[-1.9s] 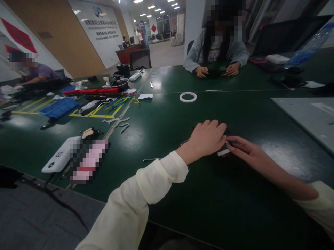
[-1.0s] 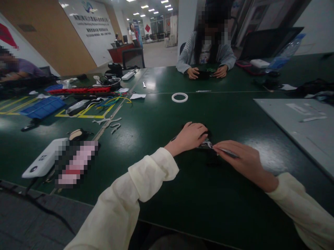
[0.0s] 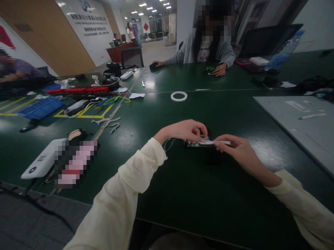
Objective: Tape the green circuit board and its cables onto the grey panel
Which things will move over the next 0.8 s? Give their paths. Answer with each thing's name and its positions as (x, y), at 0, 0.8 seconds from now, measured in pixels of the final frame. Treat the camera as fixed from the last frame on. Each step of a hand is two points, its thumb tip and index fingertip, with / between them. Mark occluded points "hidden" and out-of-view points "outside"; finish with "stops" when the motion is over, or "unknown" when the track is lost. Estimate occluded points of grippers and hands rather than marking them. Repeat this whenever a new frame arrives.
white tape strip: (217, 142) (220, 149)
left hand: (203, 142)/(206, 139) (212, 149)/(211, 145)
right hand: (214, 143)/(213, 143) (216, 148)/(218, 150)

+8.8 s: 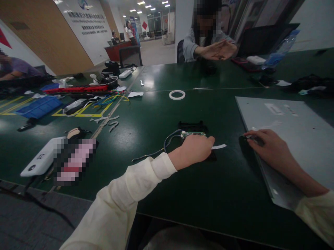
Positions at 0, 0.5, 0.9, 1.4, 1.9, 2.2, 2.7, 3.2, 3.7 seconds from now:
grey metal panel: (287, 146) (272, 153) (269, 154) (266, 157) stops
white tape strip: hidden hidden hidden (236, 150) (196, 150) (192, 149) (193, 145) (194, 146) (194, 147)
white tape strip: (253, 132) (240, 135) (239, 134) (240, 133) (210, 130) (204, 133) (239, 142) (209, 150) (209, 149)
left hand: (213, 148)/(209, 145) (206, 151)/(203, 148) (197, 145)/(192, 143) (195, 143)/(197, 126) unknown
right hand: (250, 140)/(245, 136) (229, 150)/(225, 145) (227, 151)/(222, 146) (229, 149)/(225, 141) (217, 167)/(204, 147) (203, 161)/(192, 145) (244, 144)/(235, 133) (205, 146)/(200, 129) (203, 142)/(208, 121)

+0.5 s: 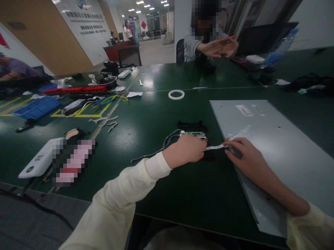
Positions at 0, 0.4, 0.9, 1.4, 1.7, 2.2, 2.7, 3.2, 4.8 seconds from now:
green circuit board in black frame with cables: (193, 134) (194, 135) (195, 135) (192, 135) (191, 136) (188, 136) (186, 134) (187, 135) (193, 129)
grey metal panel: (269, 153) (265, 154) (263, 156) stops
white tape strip: hidden hidden (234, 149) (192, 150) (188, 150) (190, 145) (191, 146) (192, 147) (174, 129)
white tape strip: (238, 135) (236, 134) (237, 132) (206, 130) (200, 133) (235, 142) (205, 151) (206, 149) (182, 127)
left hand: (204, 151)/(201, 148) (195, 145)/(190, 142) (193, 143)/(195, 126) unknown
right hand: (227, 150)/(223, 145) (225, 151)/(220, 146) (226, 149)/(222, 141) (213, 167)/(199, 148) (199, 162)/(188, 146) (239, 145)/(230, 133) (202, 147)/(197, 129) (200, 142)/(206, 121) (218, 130)/(214, 123)

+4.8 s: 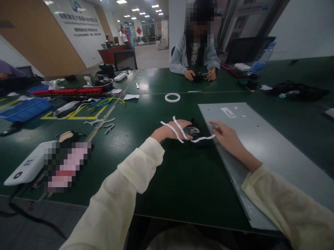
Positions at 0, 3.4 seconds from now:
green circuit board in black frame with cables: (190, 130) (170, 135)
grey metal panel: (253, 151) (209, 149)
white tape strip: (172, 130) (139, 161)
white tape strip: (180, 128) (145, 151)
left hand: (192, 139)/(193, 126) (156, 143)/(148, 133)

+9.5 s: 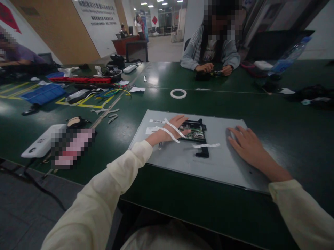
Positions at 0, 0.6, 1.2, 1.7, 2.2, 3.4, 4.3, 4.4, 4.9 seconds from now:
white tape strip: (207, 145) (207, 145) (203, 148) (201, 149) (200, 150) (208, 145) (208, 150) stops
white tape strip: (168, 133) (167, 143) (166, 144) (166, 144) (166, 144) (176, 155) (181, 160) (181, 161) (179, 158)
white tape strip: (174, 128) (174, 138) (174, 139) (174, 139) (173, 140) (183, 146) (188, 154) stops
left hand: (189, 133)/(188, 120) (188, 140)/(189, 128) (187, 140)/(189, 128) unknown
right hand: (230, 139)/(228, 130) (230, 140)/(228, 129) (209, 141)/(210, 146) (206, 145)/(206, 148) (206, 150)/(207, 153) (210, 143)/(212, 150) (208, 148)/(210, 151) (208, 149)/(211, 152) (217, 150)/(220, 149)

